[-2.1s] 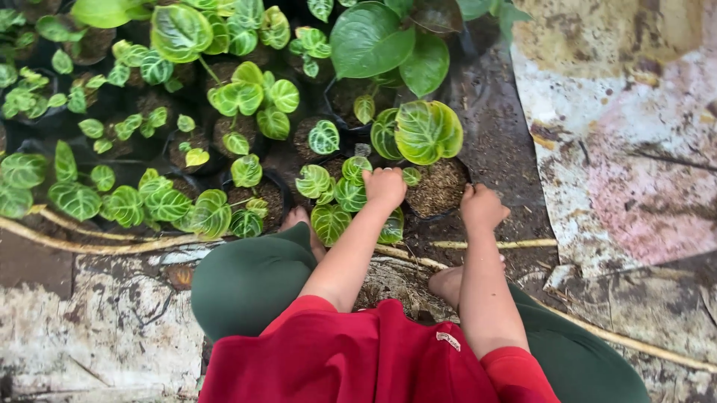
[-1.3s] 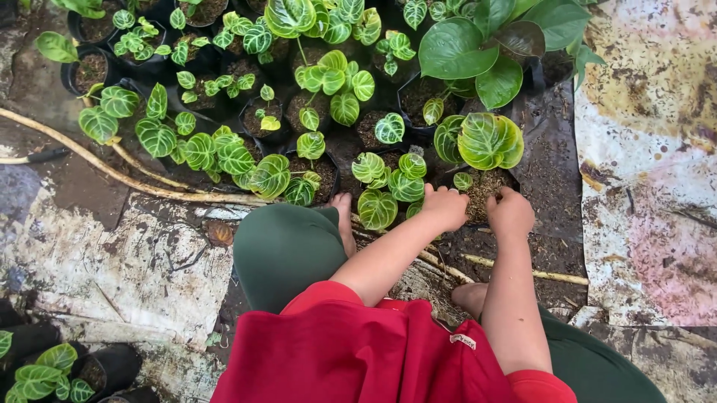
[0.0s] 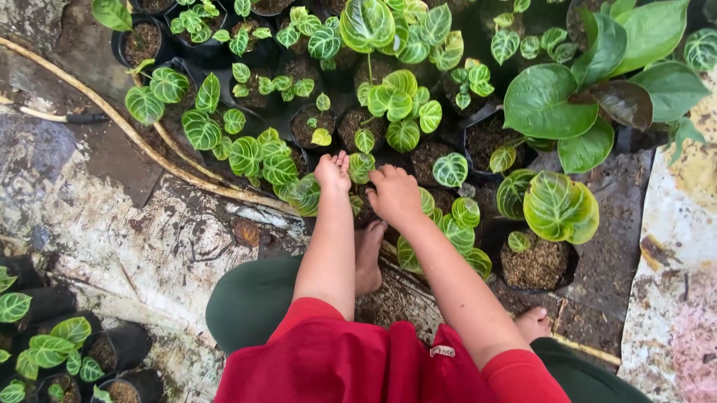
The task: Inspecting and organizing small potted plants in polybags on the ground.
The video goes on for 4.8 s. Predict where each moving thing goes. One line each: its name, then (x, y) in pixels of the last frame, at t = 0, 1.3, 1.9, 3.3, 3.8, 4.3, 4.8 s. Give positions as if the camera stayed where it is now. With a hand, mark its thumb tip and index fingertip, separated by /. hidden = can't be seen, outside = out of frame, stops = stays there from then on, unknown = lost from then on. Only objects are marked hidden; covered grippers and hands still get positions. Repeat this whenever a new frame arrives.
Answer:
black polybag seedling with a yellow leaf: (315, 127) (315, 127) (468, 163) (513, 297) (531, 280) (566, 247) (538, 226)
left hand: (327, 154)/(334, 156) (306, 115)/(307, 117) (454, 217)/(447, 223) (524, 269)/(538, 248) (531, 210)/(549, 216) (533, 192)/(576, 218) (508, 188)/(546, 198)
right hand: (369, 192)/(370, 177) (384, 199)/(386, 187) (497, 163)/(531, 135) (543, 303)/(549, 253) (564, 287)/(574, 239) (626, 267)/(644, 224) (609, 268)/(615, 256)

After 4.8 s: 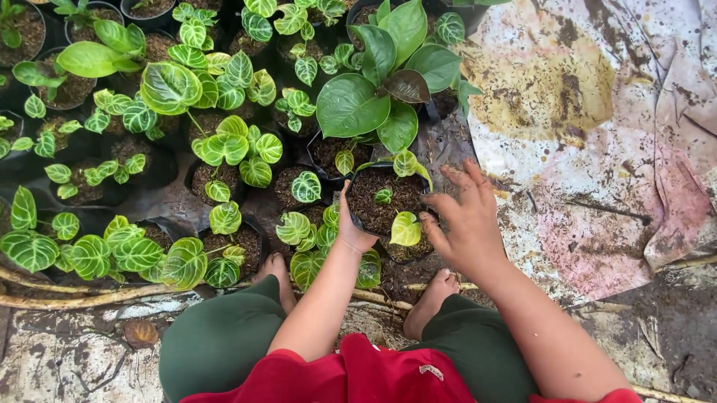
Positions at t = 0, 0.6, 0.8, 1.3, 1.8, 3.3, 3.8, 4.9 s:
black polybag seedling with a yellow leaf: (387, 201) (393, 204) (394, 205) (397, 207) (396, 194) (401, 212) (411, 218) (393, 192)
left hand: (348, 181)/(383, 177) (348, 182)/(380, 180) (349, 182)/(381, 180) (358, 183)/(384, 182) (348, 194)/(398, 187) (366, 184)/(393, 183) (378, 189)/(402, 193) (342, 187)/(379, 180)
right hand: (426, 215)/(427, 203) (443, 220)/(422, 200) (444, 227)/(422, 204) (424, 234)/(421, 207) (417, 231)/(421, 207) (400, 232)/(424, 201) (409, 224)/(433, 210) (397, 237)/(411, 221)

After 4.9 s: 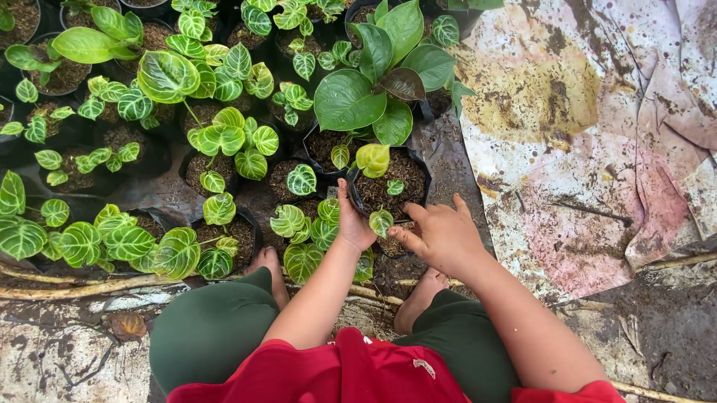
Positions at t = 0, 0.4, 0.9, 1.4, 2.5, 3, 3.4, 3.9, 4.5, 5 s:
black polybag seedling with a yellow leaf: (389, 186) (386, 184) (388, 187) (390, 190) (391, 191) (370, 167) (370, 189) (368, 197) (369, 208) (372, 210)
left hand: (339, 180)/(374, 174) (338, 175)/(365, 169) (342, 172)/(367, 169) (350, 169)/(371, 170) (350, 169)/(381, 168) (322, 147)/(356, 146) (325, 169)/(357, 168) (327, 174)/(357, 174) (331, 182)/(359, 186) (332, 186)/(362, 190)
right hand: (393, 228)/(406, 214) (401, 226)/(412, 207) (406, 218)/(414, 203) (409, 218)/(416, 201) (406, 207)/(418, 187) (394, 187)/(402, 163) (389, 207)/(398, 187) (402, 203)/(405, 191) (392, 205)/(396, 188) (398, 202)/(398, 193)

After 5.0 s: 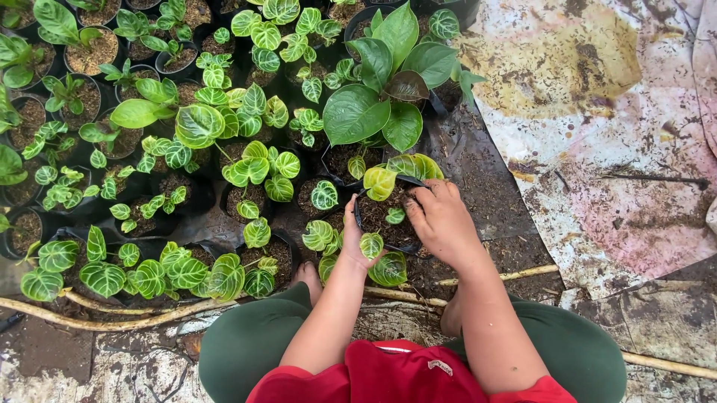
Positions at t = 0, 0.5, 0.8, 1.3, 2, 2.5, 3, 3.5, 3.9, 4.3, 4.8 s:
black polybag seedling with a yellow leaf: (390, 215) (387, 207) (390, 206) (398, 202) (399, 207) (399, 214) stops
right hand: (410, 203)/(411, 195) (394, 236)/(408, 188) (391, 231)/(407, 185) (408, 227)/(417, 182) (420, 204)/(420, 196) (377, 227)/(416, 178) (382, 232)/(407, 176) (383, 224)/(397, 204) (383, 223)/(397, 206) (389, 219)/(394, 205) (420, 200)/(421, 199)

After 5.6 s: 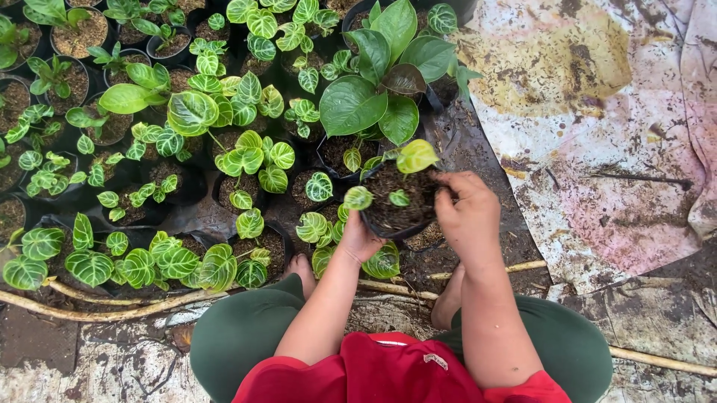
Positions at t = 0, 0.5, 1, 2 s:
black polybag seedling with a yellow leaf: (400, 199) (387, 194) (382, 202) (380, 198)
left hand: (356, 186)/(391, 190) (340, 190)/(382, 190) (345, 195)/(380, 192) (342, 192)/(375, 190)
right hand: (444, 191)/(434, 180) (427, 196)/(420, 181) (415, 199)/(410, 191) (413, 200)/(412, 193)

